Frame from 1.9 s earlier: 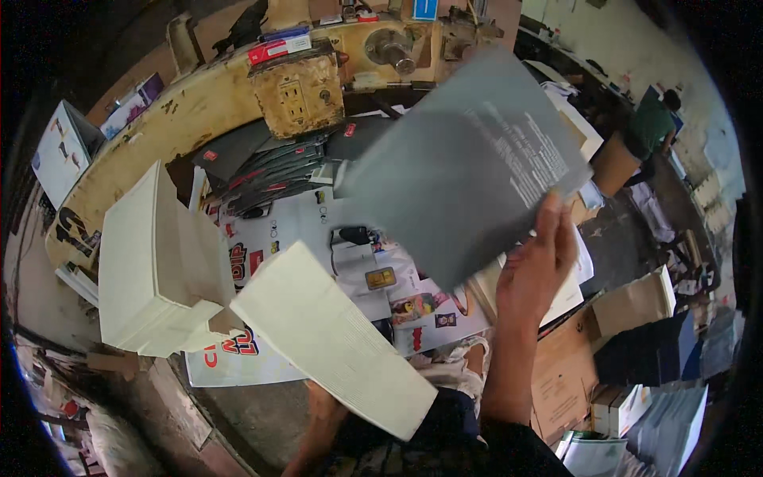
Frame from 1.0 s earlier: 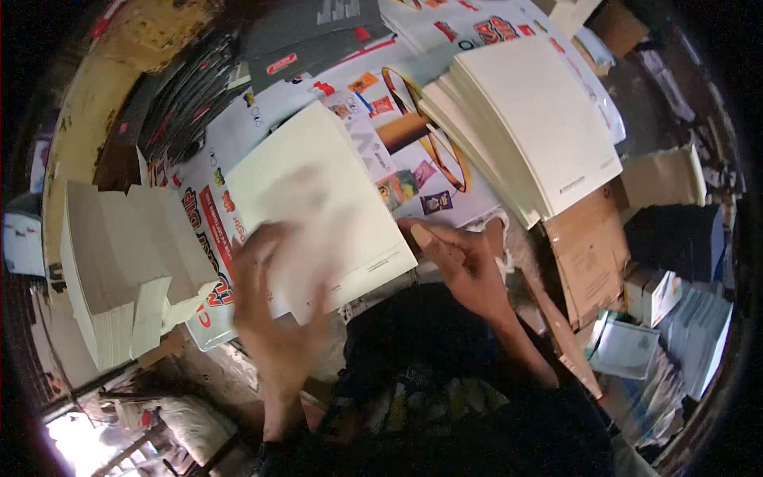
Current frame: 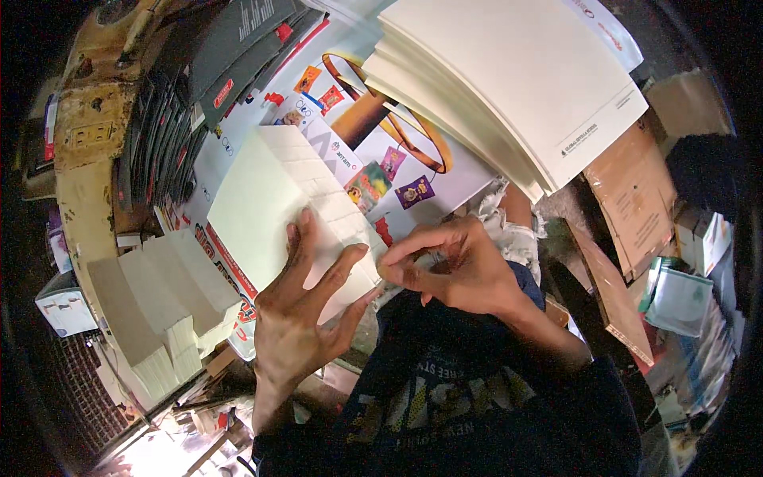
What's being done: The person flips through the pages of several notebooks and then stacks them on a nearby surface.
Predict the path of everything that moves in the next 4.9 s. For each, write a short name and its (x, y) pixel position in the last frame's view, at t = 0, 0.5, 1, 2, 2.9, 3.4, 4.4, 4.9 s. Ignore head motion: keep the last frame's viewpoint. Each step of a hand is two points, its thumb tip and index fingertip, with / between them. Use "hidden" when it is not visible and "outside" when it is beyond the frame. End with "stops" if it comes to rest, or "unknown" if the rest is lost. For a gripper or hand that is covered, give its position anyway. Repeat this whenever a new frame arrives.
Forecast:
thin cream notebook: hidden hidden (226, 262) (528, 63) stops
left hand: (366, 295)/(359, 245) (323, 311)/(312, 267) (114, 301)/(89, 264) (367, 289)/(359, 245) (362, 293)/(359, 249) (357, 293)/(356, 250) (347, 293)/(311, 231) (341, 287)/(346, 239)
right hand: (392, 276)/(385, 266) (394, 274)/(393, 254) (332, 298)/(326, 133) (395, 266)/(389, 256) (388, 280)/(390, 257) (384, 275)/(387, 254) (378, 277)/(370, 242) (404, 281)/(333, 233)

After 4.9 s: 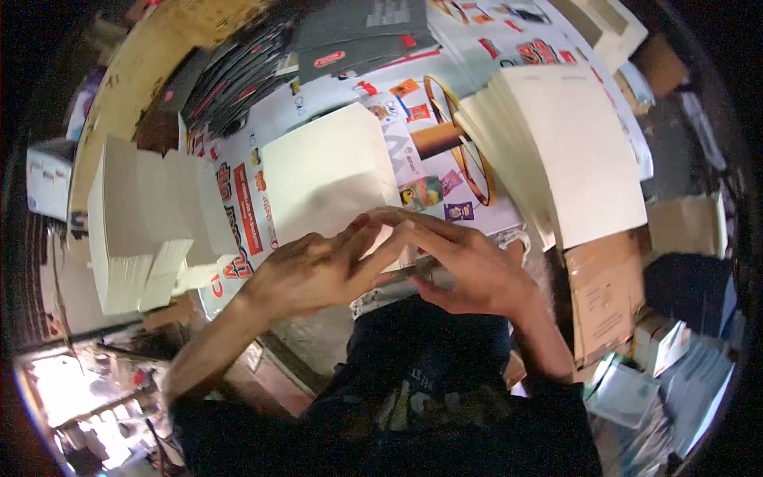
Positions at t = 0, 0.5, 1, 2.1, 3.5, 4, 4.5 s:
cream notebook block: (330, 185) (330, 185) (306, 201) stops
thin cream notebook: hidden hidden hidden (444, 169) (488, 284) (482, 270) (660, 116)
left hand: (368, 268)/(400, 224) (368, 277)/(409, 251) (252, 290)/(249, 257) (357, 229)/(321, 179) (400, 309)/(419, 253) (385, 202)/(404, 151) (383, 261)/(360, 229)
right hand: (425, 281)/(393, 215) (413, 289)/(382, 227) (347, 320)/(331, 227) (417, 233)/(427, 209) (661, 311)/(578, 201) (561, 264)/(562, 204) (667, 225)/(683, 199)

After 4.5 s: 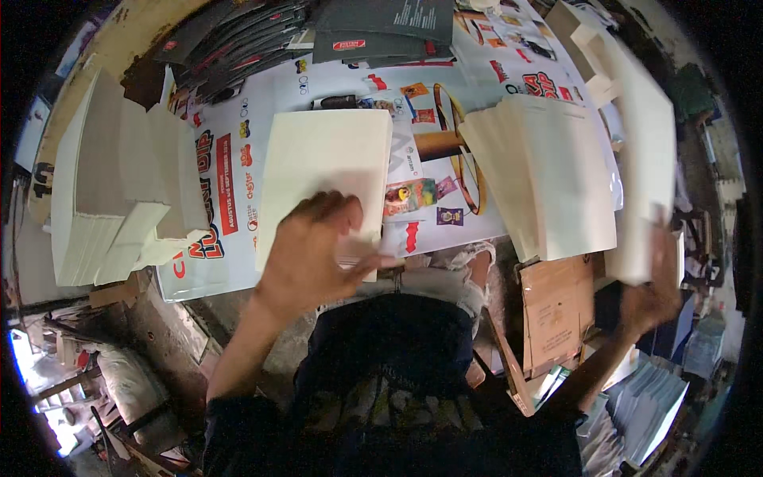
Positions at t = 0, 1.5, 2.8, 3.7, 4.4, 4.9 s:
cream notebook block: (324, 179) (353, 169) (348, 172) (351, 180) stops
thin cream notebook: (641, 161) (590, 183) stops
thin cream notebook: hidden hidden hidden hidden (455, 167) (479, 170)
left hand: (377, 253)/(358, 218) (340, 274)/(367, 231) (328, 273)/(364, 242) (270, 251)/(298, 234) (376, 238)/(354, 179) (391, 228)/(387, 172)
right hand: (634, 250)/(651, 231) (434, 278)/(443, 245) (360, 273)/(381, 202) (391, 275)/(414, 194) (431, 216)/(441, 206) (458, 240)/(476, 217)

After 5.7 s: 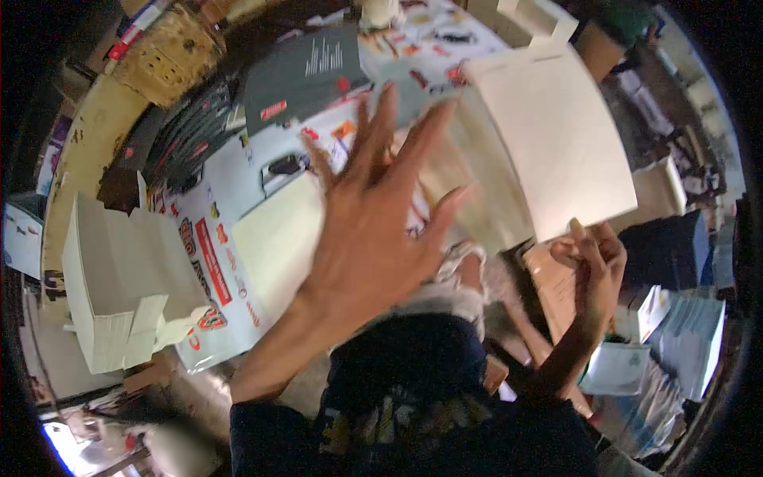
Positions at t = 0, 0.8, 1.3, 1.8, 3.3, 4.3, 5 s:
cream notebook block: (280, 244) (293, 244) (286, 244) (293, 246) (286, 254) (276, 298) (298, 285)
thin cream notebook: (558, 137) (538, 153) stops
left hand: (452, 195)/(448, 105) (343, 322)/(337, 274) (340, 323)/(337, 275) (343, 326)/(347, 277) (254, 317)/(259, 290) (294, 325)/(305, 335) (294, 313)/(277, 294)
right hand: (580, 228)/(580, 215) (356, 315)/(343, 293) (355, 319)/(344, 296) (362, 321)/(340, 266) (340, 277)/(317, 248) (405, 237)/(427, 228) (354, 364)/(327, 294)

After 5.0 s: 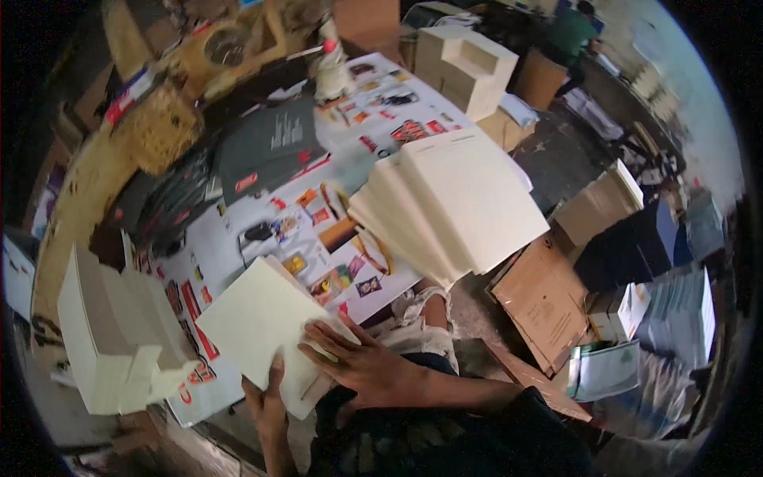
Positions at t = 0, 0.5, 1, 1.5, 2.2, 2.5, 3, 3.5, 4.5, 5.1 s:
cream notebook block: (277, 332) (491, 193) (465, 203) (450, 195) hidden hidden hidden hidden hidden hidden
stack of cream notebooks: (451, 205) (451, 205) (451, 205) (442, 206) (448, 273) (472, 276) (417, 219) (351, 231) (378, 249) (381, 263)
left hand: (276, 361)/(259, 346) (195, 181)/(131, 57) (406, 239)/(412, 179) (423, 140)/(414, 150) (439, 205)/(416, 203) (452, 238)/(414, 199) (381, 283)/(314, 200) (346, 319)/(254, 248) (286, 280)/(299, 267) (265, 295)/(287, 273)
right hand: (335, 401)/(303, 339) (535, 289)/(571, 244) (500, 237)/(511, 270) (517, 221)/(498, 208) (526, 281)/(503, 263) (524, 298)/(515, 285) (507, 216)/(498, 203) (421, 224)/(393, 181) (432, 201)/(420, 178) (442, 193)/(422, 198)

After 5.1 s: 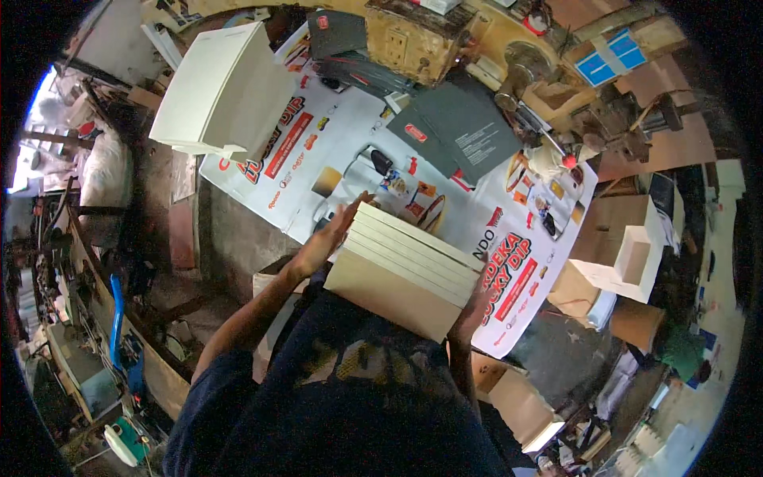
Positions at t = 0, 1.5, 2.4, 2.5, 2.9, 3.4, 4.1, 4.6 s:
stack of cream notebooks: (403, 272) (432, 275) (441, 258) (436, 257) (429, 250) (429, 252) (418, 259) (431, 237)
left hand: (341, 204)/(367, 201) (418, 212)/(411, 211) (408, 246)/(402, 228) (405, 247)/(400, 229) (398, 240)/(395, 221) (416, 224)/(412, 206) (399, 240)/(398, 225) (398, 246)/(400, 225)
right hand: (477, 292)/(473, 273) (445, 331)/(491, 242) (512, 277)/(509, 246) (502, 279)/(500, 248) (460, 300)/(489, 258) (437, 302)/(482, 252) (422, 315)/(480, 249) (429, 308)/(473, 249)

